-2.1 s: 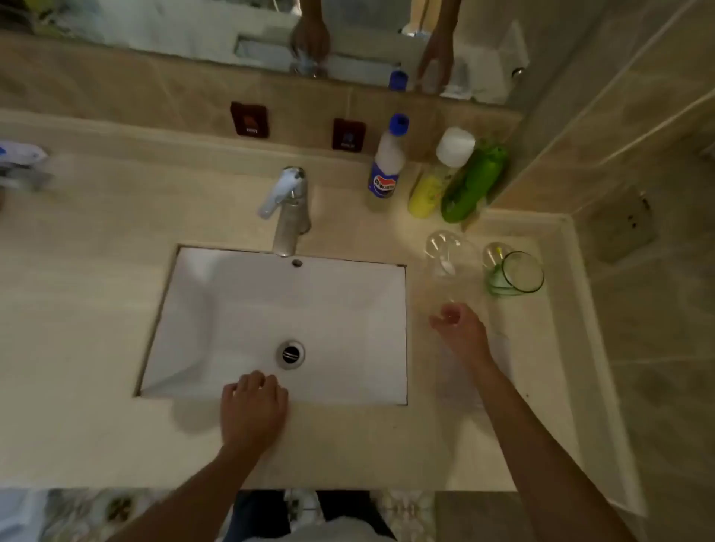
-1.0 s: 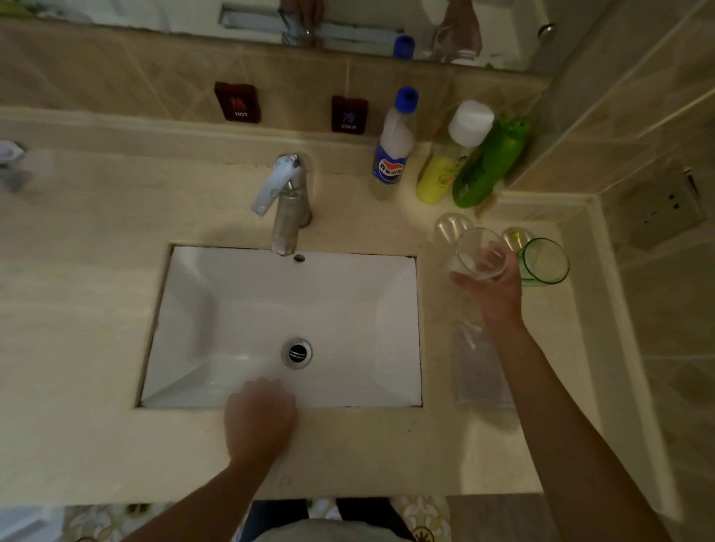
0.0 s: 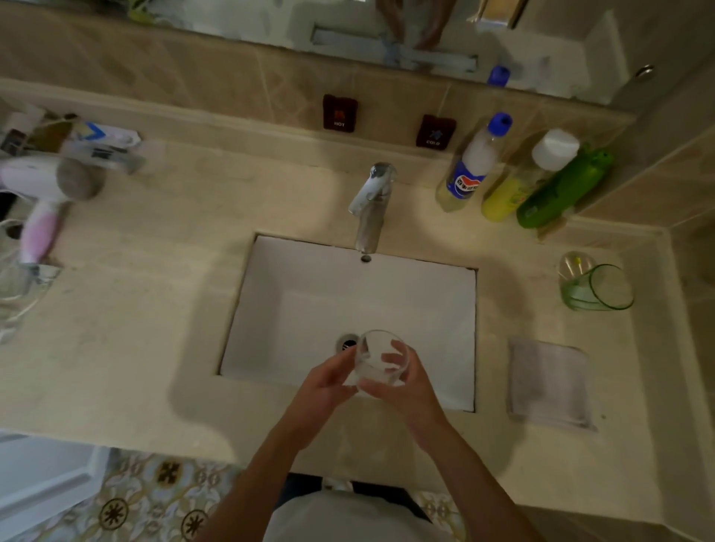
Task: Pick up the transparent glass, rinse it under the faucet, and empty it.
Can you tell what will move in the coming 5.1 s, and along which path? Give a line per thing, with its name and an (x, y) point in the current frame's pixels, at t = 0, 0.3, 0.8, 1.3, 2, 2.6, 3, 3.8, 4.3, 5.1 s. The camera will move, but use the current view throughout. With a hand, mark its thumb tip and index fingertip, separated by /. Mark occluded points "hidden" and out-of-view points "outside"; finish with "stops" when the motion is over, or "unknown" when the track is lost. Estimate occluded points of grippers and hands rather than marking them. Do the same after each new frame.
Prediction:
transparent glass: (379, 360) (340, 351) (352, 309) (361, 285) (362, 274) (360, 273) (360, 283) (354, 301) (349, 308) (344, 314)
left hand: (354, 395)/(365, 347) (364, 381)/(355, 339) (375, 333)/(349, 303) (378, 311)/(355, 277) (378, 297)/(354, 264) (376, 296)/(354, 260) (374, 307)/(353, 269) (357, 320)/(350, 289) (346, 325)/(342, 298) (338, 336)/(340, 300)
right hand: (358, 384)/(387, 341) (385, 345)/(359, 344) (380, 226)/(389, 188) (349, 176)/(365, 191) (361, 174)/(367, 190) (363, 174)/(372, 190) (365, 176)/(372, 190) (347, 328)/(360, 299) (346, 334)/(359, 299) (340, 341)/(353, 304)

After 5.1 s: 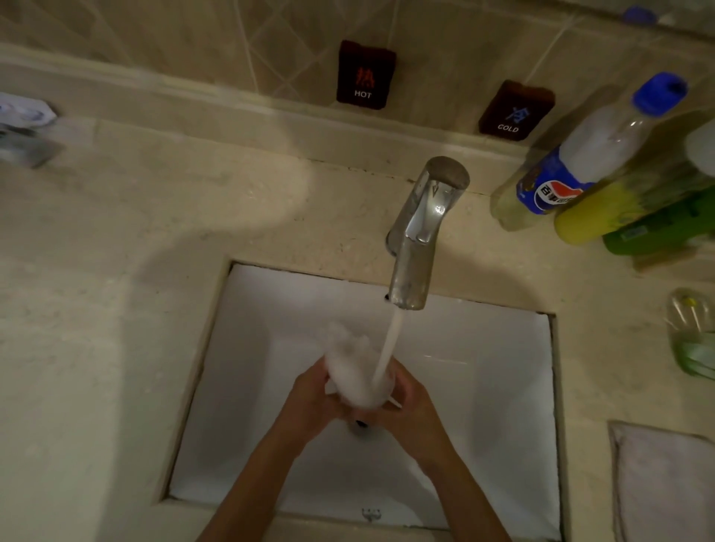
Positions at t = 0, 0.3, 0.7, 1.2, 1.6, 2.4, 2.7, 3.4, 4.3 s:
transparent glass: (362, 378) (374, 372) (369, 370) (374, 383) (380, 379) (355, 384) (362, 383) (370, 382) (368, 400)
left hand: (352, 409)/(356, 356) (372, 408)/(364, 345) (361, 398)/(358, 345) (373, 396)/(367, 360) (362, 397)/(365, 355) (354, 399)/(356, 367) (365, 417)/(361, 363) (361, 411)/(367, 371) (347, 359)/(378, 373)
right hand: (357, 420)/(373, 360) (365, 413)/(379, 366) (360, 414)/(377, 357) (371, 419)/(382, 366) (370, 416)/(383, 366) (353, 413)/(368, 361) (361, 425)/(376, 365) (365, 425)/(375, 362) (391, 352)/(359, 370)

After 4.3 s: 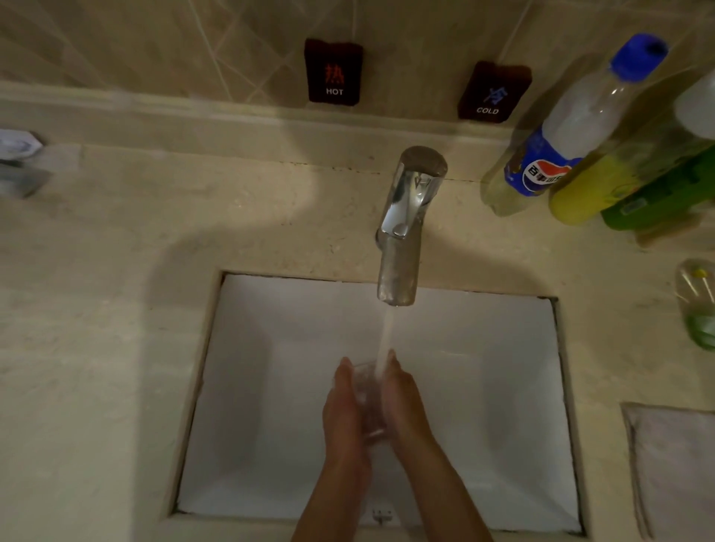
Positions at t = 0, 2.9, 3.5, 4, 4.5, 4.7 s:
transparent glass: (371, 400) (377, 398) (381, 407) (386, 386) (387, 382) (382, 379)
right hand: (391, 350)/(361, 370) (358, 391)/(375, 358) (400, 372)/(380, 376) (455, 347)/(437, 339) (383, 199)/(373, 234) (383, 202)/(393, 246)

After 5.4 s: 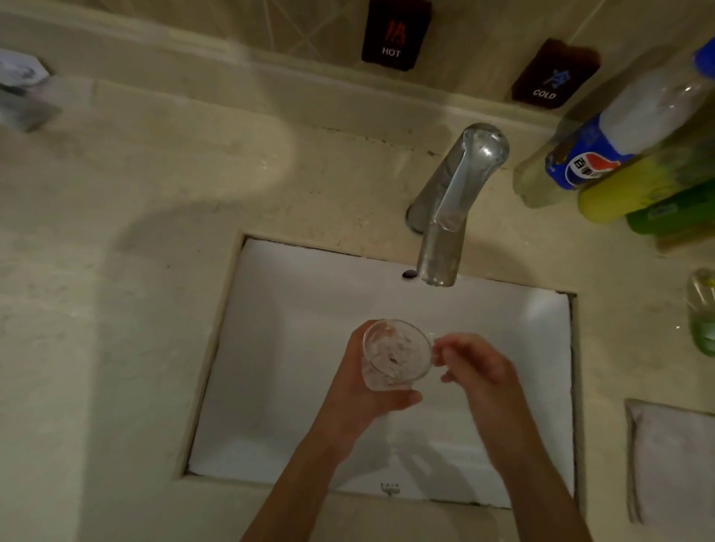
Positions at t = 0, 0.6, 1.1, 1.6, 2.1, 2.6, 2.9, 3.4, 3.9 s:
transparent glass: (394, 355) (430, 369) (477, 399) (501, 420) (502, 425) (493, 421) (497, 418) (496, 424) (483, 400)
left hand: (418, 405)/(393, 332) (395, 359)/(415, 344) (389, 382)/(429, 394) (387, 459)/(372, 466) (384, 462)/(369, 474) (380, 457)/(369, 467) (380, 459)/(369, 472) (381, 459)/(368, 464) (381, 456)/(367, 451)
right hand: (449, 349)/(436, 352) (401, 417)/(430, 355) (444, 448)/(486, 381) (475, 476)/(513, 388) (476, 467)/(519, 398) (477, 459)/(506, 392) (477, 452)/(507, 385) (470, 456)/(493, 386) (458, 428)/(484, 359)

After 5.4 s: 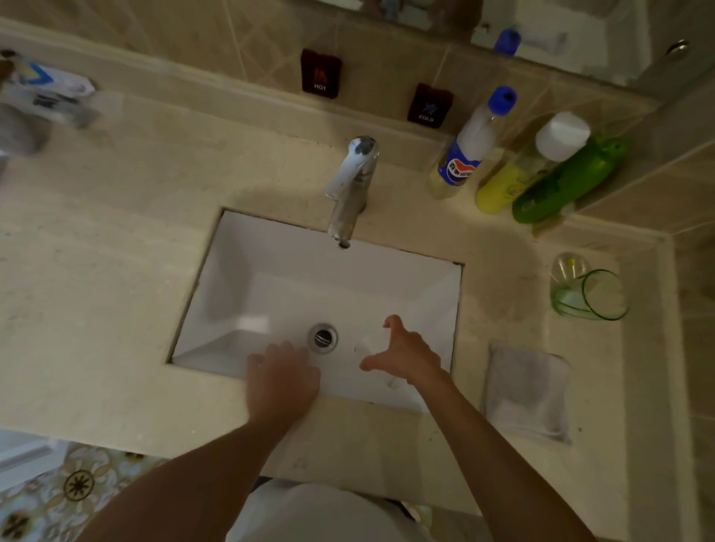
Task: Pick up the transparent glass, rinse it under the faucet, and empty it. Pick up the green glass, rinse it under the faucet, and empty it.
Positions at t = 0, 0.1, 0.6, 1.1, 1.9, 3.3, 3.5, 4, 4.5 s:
transparent glass: (382, 355) (386, 350) (509, 296) (528, 274) (527, 268) stops
green glass: (589, 295) (589, 295) (589, 295) (589, 295) (589, 295) (532, 364) (462, 356) (354, 341) (302, 312)
left hand: (308, 371)/(298, 372) (307, 370)/(298, 371) (308, 372)/(298, 374) (307, 373)/(297, 374) (305, 376)/(296, 377) (306, 373)/(298, 374) (309, 372)/(302, 372) (311, 372)/(328, 326) (320, 326)/(300, 289)
right hand: (356, 367)/(384, 323) (361, 361)/(388, 317) (471, 295)/(520, 273) (498, 282)/(550, 261) (519, 318)/(545, 319) (499, 377)/(551, 353) (431, 378)/(472, 342) (326, 354)/(364, 321) (340, 308)/(334, 299)

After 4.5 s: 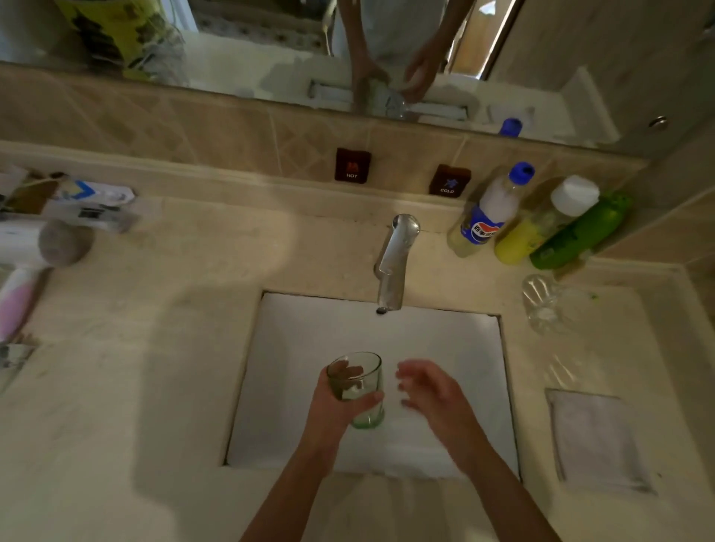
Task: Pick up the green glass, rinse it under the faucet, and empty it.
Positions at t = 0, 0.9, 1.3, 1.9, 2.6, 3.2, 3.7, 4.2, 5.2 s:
green glass: (357, 388) (386, 333) (387, 328) (390, 324) (380, 333) (378, 337) (379, 339) (372, 353) (374, 353)
left hand: (386, 401)/(354, 364) (404, 363)/(381, 314) (404, 360)/(383, 310) (402, 358)/(385, 307) (395, 364)/(377, 315) (395, 368)/(375, 320) (381, 370)/(373, 322) (371, 379)/(370, 334) (369, 378)/(372, 335)
right hand: (405, 380)/(398, 371) (380, 233)/(391, 243) (380, 234)/(392, 245) (384, 230)/(395, 241) (382, 231)/(393, 244) (388, 257)/(387, 229) (365, 370)/(380, 330) (364, 383)/(376, 341) (364, 381)/(374, 339)

